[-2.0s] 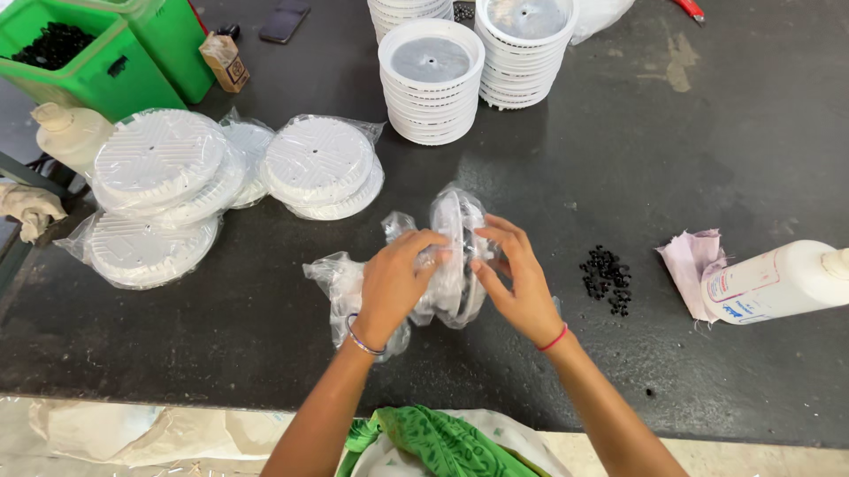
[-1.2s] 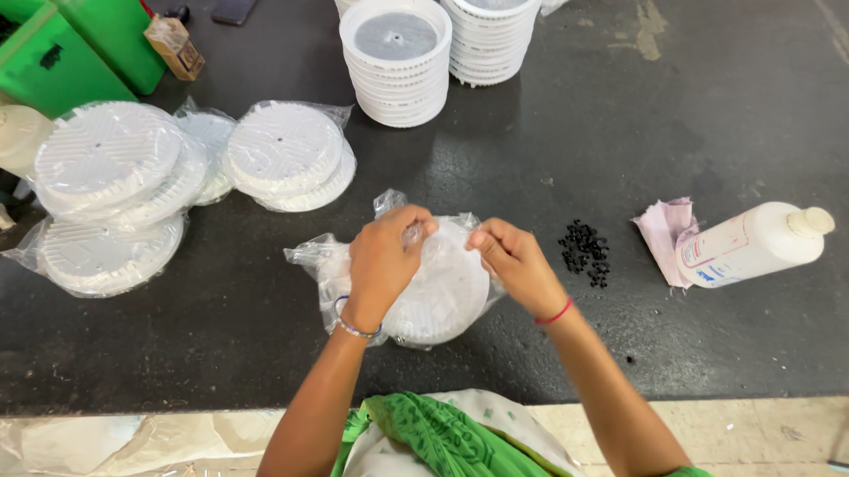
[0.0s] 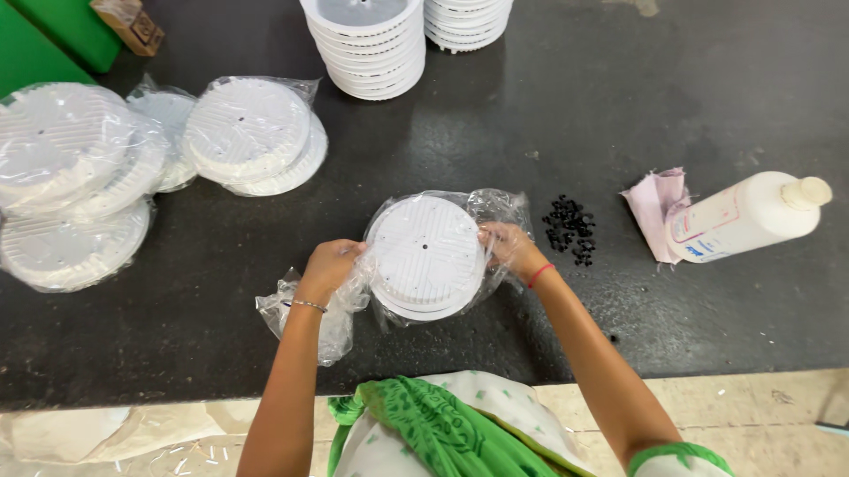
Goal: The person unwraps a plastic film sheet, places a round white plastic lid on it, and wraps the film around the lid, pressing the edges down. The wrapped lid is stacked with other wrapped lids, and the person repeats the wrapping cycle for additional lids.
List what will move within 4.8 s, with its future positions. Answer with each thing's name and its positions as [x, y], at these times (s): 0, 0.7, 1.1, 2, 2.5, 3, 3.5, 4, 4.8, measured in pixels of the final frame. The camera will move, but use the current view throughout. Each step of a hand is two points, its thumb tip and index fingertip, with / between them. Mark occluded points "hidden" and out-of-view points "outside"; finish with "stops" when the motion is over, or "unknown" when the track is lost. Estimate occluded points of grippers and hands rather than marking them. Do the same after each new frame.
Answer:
round white ribbed lid: [424, 249] [455, 258] stops
clear plastic bag: [438, 245] [327, 265] [369, 275] [381, 287] [384, 292] [389, 290] [396, 296] [401, 302] [408, 299]
crumpled clear plastic wad: [305, 318] [242, 288] [281, 335] [289, 338] [289, 336] [293, 334] [303, 328] [308, 326] [317, 323]
small black grommet: hidden hidden hidden [576, 252] [571, 263] [557, 258] [471, 251] stops
left hand: [371, 239]/[367, 244] [211, 239]/[229, 232] [352, 269]/[328, 261] [355, 281]/[354, 278] [365, 279]/[353, 282] [368, 285]/[375, 275] [374, 278]/[373, 279] [400, 288]/[379, 283] [403, 289]/[386, 280]
right hand: [475, 230]/[471, 227] [512, 268]/[505, 263] [562, 253]/[568, 246] [577, 251]/[577, 243] [572, 263]/[576, 255] [556, 257]/[562, 251] [475, 253]/[476, 244] [484, 256]/[481, 248] [482, 257]/[483, 251]

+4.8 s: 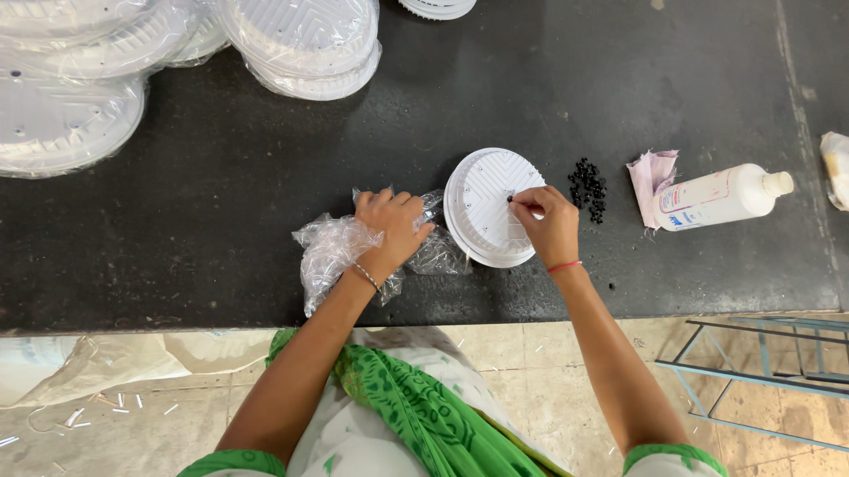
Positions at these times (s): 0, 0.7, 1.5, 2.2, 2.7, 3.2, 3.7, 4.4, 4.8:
round white ribbed lid: [503, 201] [504, 203] [496, 213] [585, 99] outside outside hidden hidden hidden
round white ribbed lid: [467, 252] [467, 252] [467, 252] [467, 252] [467, 252] [496, 214] [538, 183] [467, 219] [467, 219]
clear plastic bag: [435, 238] [433, 249] [424, 252] [427, 253] [430, 252] [425, 244] [427, 212] [364, 250] [366, 256]
crumpled clear plastic wad: [334, 254] [328, 254] [317, 250] [317, 256] [321, 257] [318, 260] [316, 267] [285, 258] [288, 261]
small black grommet: [509, 199] [507, 204] [494, 214] [569, 109] outside hidden hidden hidden hidden
left hand: [429, 228]/[415, 217] [418, 237]/[451, 207] [411, 239]/[448, 216] [410, 237]/[437, 205] [413, 235]/[438, 207] [410, 231]/[424, 217] [409, 202]/[409, 197] [395, 189]/[375, 198] [398, 192]/[379, 199]
right hand: [515, 205]/[517, 200] [510, 209]/[516, 143] [546, 206]/[529, 212] [649, 60]/[634, 48] outside [464, 190]/[459, 174] [565, 218]/[558, 206] [547, 201]/[551, 192] [563, 212]/[571, 208]

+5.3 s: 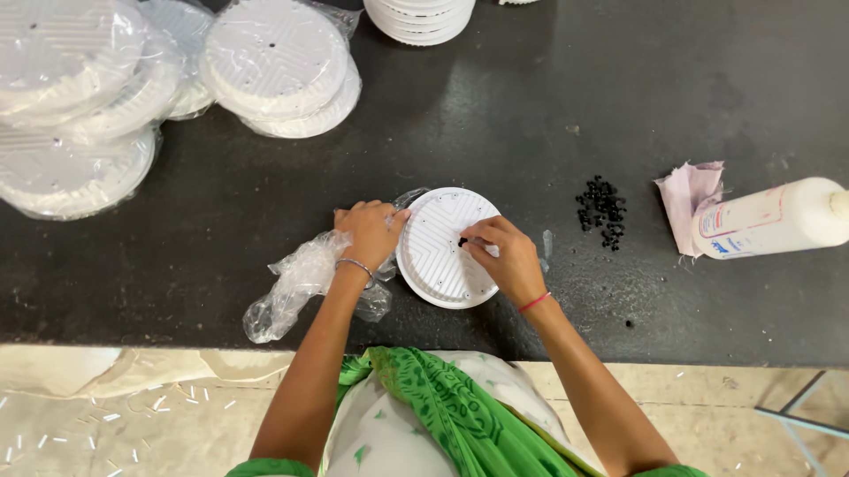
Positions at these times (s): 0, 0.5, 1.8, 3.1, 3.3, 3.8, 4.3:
clear plastic bag: [378, 272] [383, 271] [383, 276] [189, 243] [230, 296] [197, 372] hidden
crumpled clear plastic wad: [297, 285] [300, 284] [297, 293] [296, 312] [294, 336] [232, 384] hidden
left hand: [408, 214]/[393, 225] [410, 213]/[398, 219] [409, 221]/[398, 230] [158, 282]/[188, 259] [198, 297]/[212, 282] [156, 396]/[161, 367] [231, 275]/[239, 274]
right hand: [469, 248]/[465, 234] [469, 251]/[465, 237] [481, 200]/[474, 196] unknown

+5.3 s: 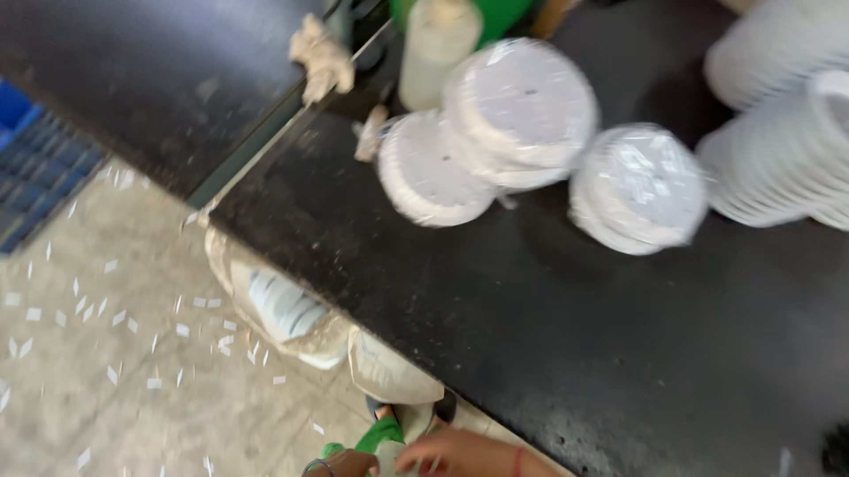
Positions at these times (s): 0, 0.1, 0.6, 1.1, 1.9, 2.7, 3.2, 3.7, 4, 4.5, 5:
round white ribbed lid: [521, 101] [521, 101] [519, 100] [571, 295] [669, 370] [677, 412] [676, 368] [686, 405] [661, 388] [677, 387] [649, 375]
round white ribbed lid: hidden hidden hidden hidden [724, 392] [727, 431] [722, 389] [717, 418] [698, 403] [727, 418] [621, 431]
clear plastic bag: [521, 106] [521, 106] [516, 107] [563, 297] [651, 371] [656, 408] [653, 367] [653, 394] [640, 368] [654, 370] [628, 368]
left hand: outside/[385, 463] [389, 440]/[397, 426] [472, 64]/[470, 73] [539, 260]/[502, 221] [657, 364]/[666, 346] [669, 356]/[662, 341] [648, 330]/[645, 327] [670, 362]/[667, 358] [610, 312]/[613, 313] [685, 347]/[681, 348] [646, 298]/[638, 288]
right hand: [423, 469]/[412, 466] [455, 383]/[442, 376] [562, 89]/[565, 119] [606, 321]/[652, 262] [675, 374]/[683, 359] [691, 365]/[681, 344] [724, 366]/[708, 360] [683, 382]/[688, 372] [709, 370]/[709, 372] [706, 401]/[705, 368] [683, 380]/[671, 366]

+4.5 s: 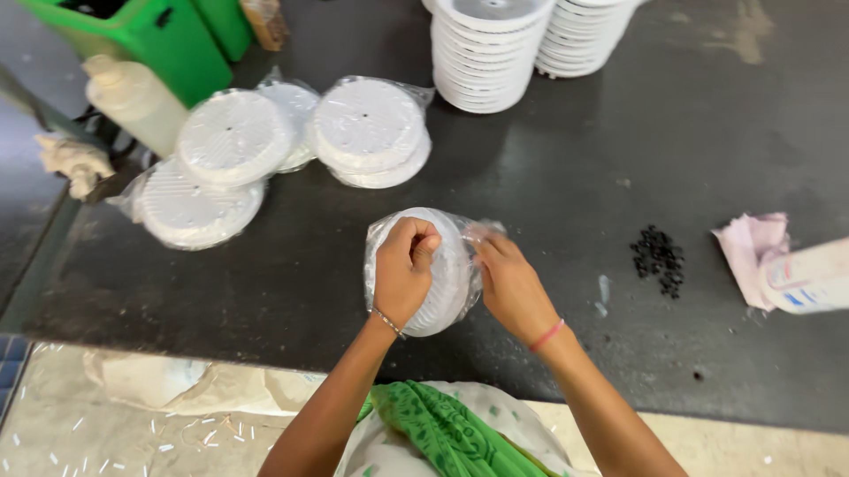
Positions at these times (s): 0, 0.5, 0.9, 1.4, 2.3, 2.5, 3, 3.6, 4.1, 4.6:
round white ribbed lid: [419, 272] [445, 273] [449, 275] [503, 269] [503, 269] [503, 269] [503, 269] [503, 269] [510, 273] [551, 293]
round white ribbed lid: [464, 276] [439, 330] [433, 333] [469, 316] stops
clear plastic bag: [435, 268] [456, 276] [431, 279] [389, 266] [409, 277] [406, 280] [409, 281] [403, 286] [400, 301] [396, 302]
small black grommet: hidden hidden hidden hidden [600, 236] [515, 267] [514, 267] [518, 270] [539, 282] [556, 292]
left hand: [434, 237]/[430, 239] [415, 213]/[408, 209] [363, 249]/[363, 253] [359, 248]/[343, 224] [412, 269]/[413, 257] [434, 267]/[422, 262] [439, 268]/[426, 264] [446, 276]/[429, 274] [441, 289]/[444, 266] [437, 294]/[459, 262]
right hand: [490, 270]/[474, 245] [512, 262]/[506, 256] [509, 269]/[502, 267] [565, 277]/[557, 275] [599, 243]/[604, 236] [527, 268]/[527, 261] [520, 271]/[519, 266] [523, 268]/[530, 224] [520, 278]/[519, 218] [613, 277]/[598, 280]

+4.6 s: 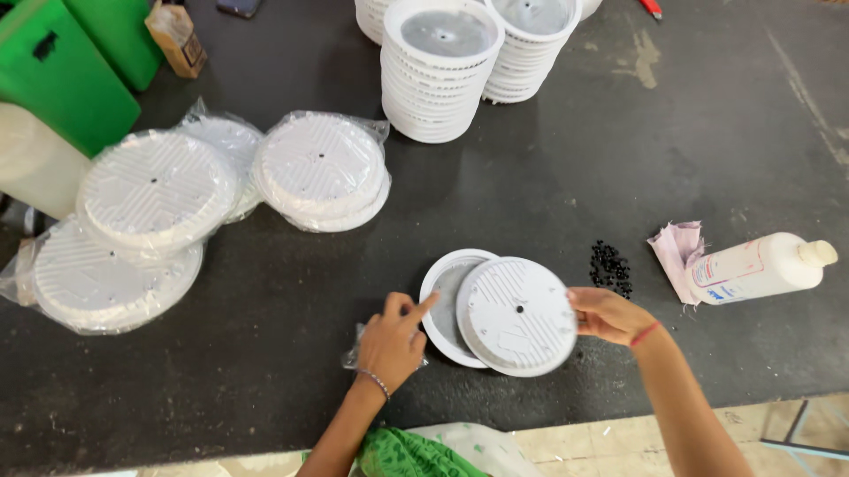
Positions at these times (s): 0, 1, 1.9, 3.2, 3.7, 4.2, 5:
round white ribbed lid: [519, 313] [439, 18] [425, 0] hidden hidden hidden hidden
round white ribbed lid: [454, 305] [454, 305] [454, 305] [432, 308] stops
clear plastic bag: [371, 350] [354, 337] [351, 342] [361, 345] [376, 345] [384, 340] [383, 338]
tall stack of white lids: [436, 73] [436, 73] [420, 49] [423, 105] stops
small black grommet: [520, 309] [441, 29] hidden hidden hidden hidden hidden
left hand: [413, 333]/[432, 298] [379, 313]/[383, 299] [375, 320]/[380, 307] [378, 307]/[374, 298] [391, 305]/[388, 294] stops
right hand: [570, 290]/[556, 293] [468, 65]/[456, 46] [400, 98]/[458, 90] [587, 269]/[589, 265] [453, 301]/[452, 294] [446, 305]/[446, 297] [446, 304]/[428, 251]

